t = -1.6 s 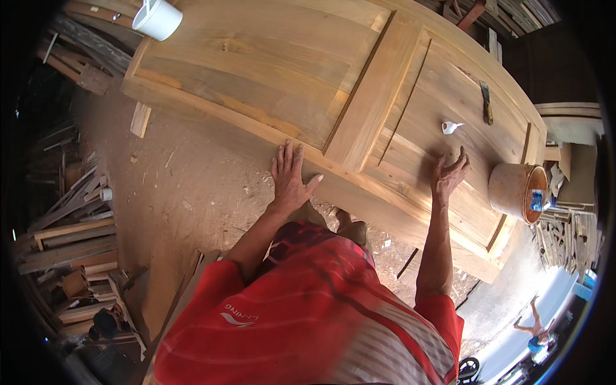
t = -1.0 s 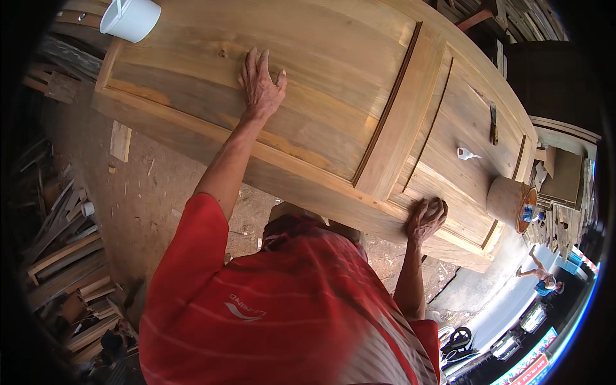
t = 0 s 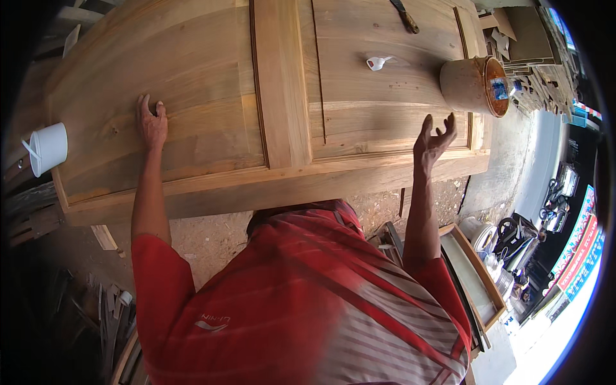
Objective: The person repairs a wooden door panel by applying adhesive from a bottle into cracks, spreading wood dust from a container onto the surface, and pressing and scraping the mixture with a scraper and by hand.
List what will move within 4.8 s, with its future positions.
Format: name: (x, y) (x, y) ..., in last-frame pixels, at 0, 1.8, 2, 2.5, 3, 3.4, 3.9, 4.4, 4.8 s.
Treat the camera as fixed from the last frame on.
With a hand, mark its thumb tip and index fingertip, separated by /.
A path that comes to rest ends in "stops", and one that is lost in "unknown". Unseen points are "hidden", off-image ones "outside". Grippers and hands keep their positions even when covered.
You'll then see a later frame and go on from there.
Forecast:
stained white bucket of wood dust: (474, 86) (143, 143) (159, 151) (122, 187) (107, 200) (110, 197) (118, 194) (112, 184) (96, 180)
clear water bottle with blue cap: (500, 89) (114, 148) (144, 146) (98, 198) (80, 218) (85, 220) (91, 213) (85, 201) (73, 186)
left hand: (158, 102)/(145, 92) (111, 147)/(111, 119) (113, 174)/(103, 145) (104, 201)/(93, 179) (101, 216)/(86, 193) (115, 220)/(92, 199) (118, 213)/(100, 196) (99, 200)/(86, 193) (84, 216)/(85, 208)
right hand: (427, 116)/(452, 114) (156, 207)/(149, 199) (156, 182)/(154, 174) (132, 178)/(126, 166) (133, 187)/(131, 180) (139, 184)/(135, 175) (127, 191)/(128, 187) (173, 116)/(178, 114) (181, 109)/(178, 90)

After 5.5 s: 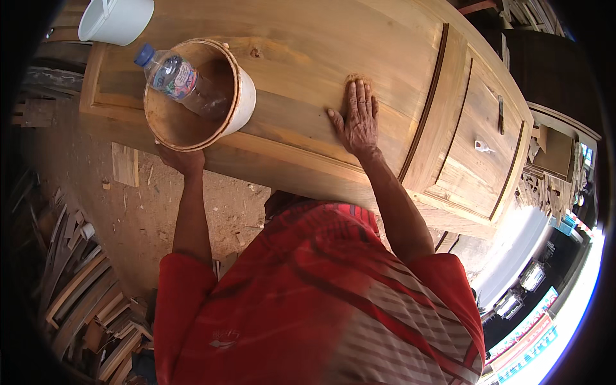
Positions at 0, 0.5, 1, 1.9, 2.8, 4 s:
handful of wood dust: (359, 83) (364, 83) (367, 85) (371, 101) (372, 102) (374, 108)
left hand: (193, 130)/(165, 127) (192, 129)/(160, 126) (183, 122)/(157, 124) stops
right hand: (329, 114)/(354, 85) (341, 111)/(364, 83) (348, 117)/(373, 90) (360, 128)/(387, 104) (373, 128)/(400, 106) (368, 138)/(398, 114)

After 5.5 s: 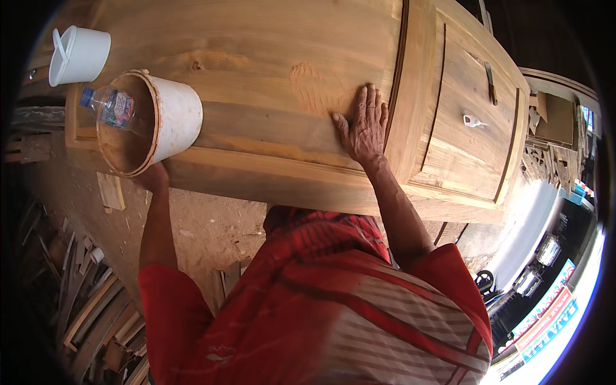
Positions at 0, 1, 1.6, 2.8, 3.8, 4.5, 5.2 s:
handful of wood dust: (332, 94) (329, 94) (307, 76) hidden (279, 66) stops
right hand: (333, 120)/(366, 91) (339, 113)/(372, 89) (292, 94)/(314, 57) unknown

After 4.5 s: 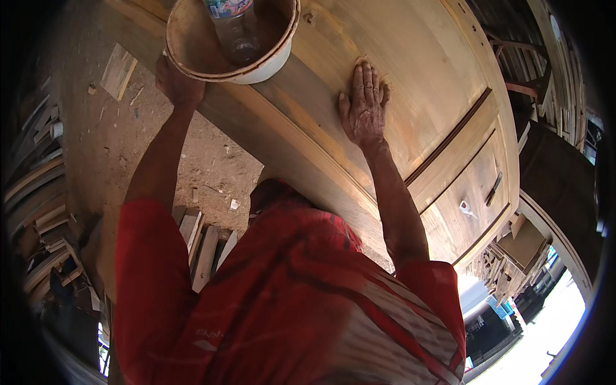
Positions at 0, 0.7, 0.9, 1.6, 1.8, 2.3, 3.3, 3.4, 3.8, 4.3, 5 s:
handful of wood dust: (368, 75) (367, 71) (363, 60) (360, 62) (360, 63) (371, 80) (384, 95) (386, 101) (390, 97) (390, 112) (396, 110)
left hand: (203, 57)/(174, 45) (200, 59)/(170, 49) (202, 59)/(170, 46) (195, 54)/(176, 45) (194, 56)/(170, 46) (199, 58)/(171, 47) (205, 58)/(176, 44) (206, 58)/(178, 43) (202, 53)/(175, 42) (195, 48)/(172, 37) (249, 182)/(243, 187)
right hand: (343, 90)/(361, 63) (329, 77)/(364, 58) (327, 67)/(360, 48) unknown

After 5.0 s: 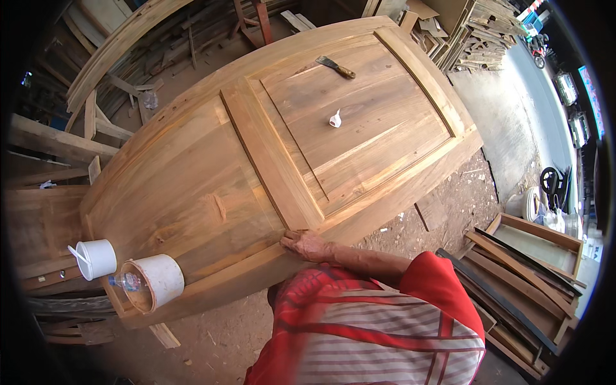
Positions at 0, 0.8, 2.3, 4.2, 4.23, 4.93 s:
small white glue bottle with nozzle: (335, 120) (335, 120) (335, 120) (419, 70) (419, 70) (420, 76)
left hand: (282, 308)/(287, 312) (330, 247)/(325, 246) (320, 118)/(289, 127) (305, 112)/(298, 123) (306, 111)/(301, 122) (307, 110)/(307, 123)
right hand: (285, 248)/(286, 243) (402, 250)/(403, 245) (484, 192)/(481, 192) (420, 66)/(417, 66) stops

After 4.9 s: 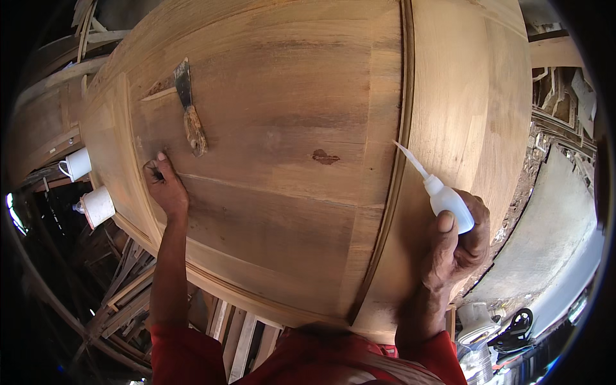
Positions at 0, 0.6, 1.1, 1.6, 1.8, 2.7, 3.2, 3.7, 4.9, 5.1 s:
small white glue bottle with nozzle: (448, 203) (454, 152) (445, 149) (444, 149) (443, 148) (452, 153) (451, 154) (455, 157) (467, 156) (462, 153)
left hand: (160, 154)/(165, 164) (172, 144)/(172, 153) (173, 142)/(173, 150) (172, 142)/(173, 150) (172, 142)/(172, 150) (172, 142)/(172, 151) (171, 143)/(172, 151) (170, 142)/(171, 151) (170, 144)/(170, 151) (166, 145)/(167, 154)
right hand: (442, 211)/(451, 194) (445, 179)/(447, 169) (437, 175)/(442, 166) (432, 173)/(438, 166) (431, 173)/(437, 165) (441, 176)/(445, 170) (442, 177)/(446, 172) (444, 178)/(449, 172) (469, 183)/(467, 170) (468, 188)/(467, 170)

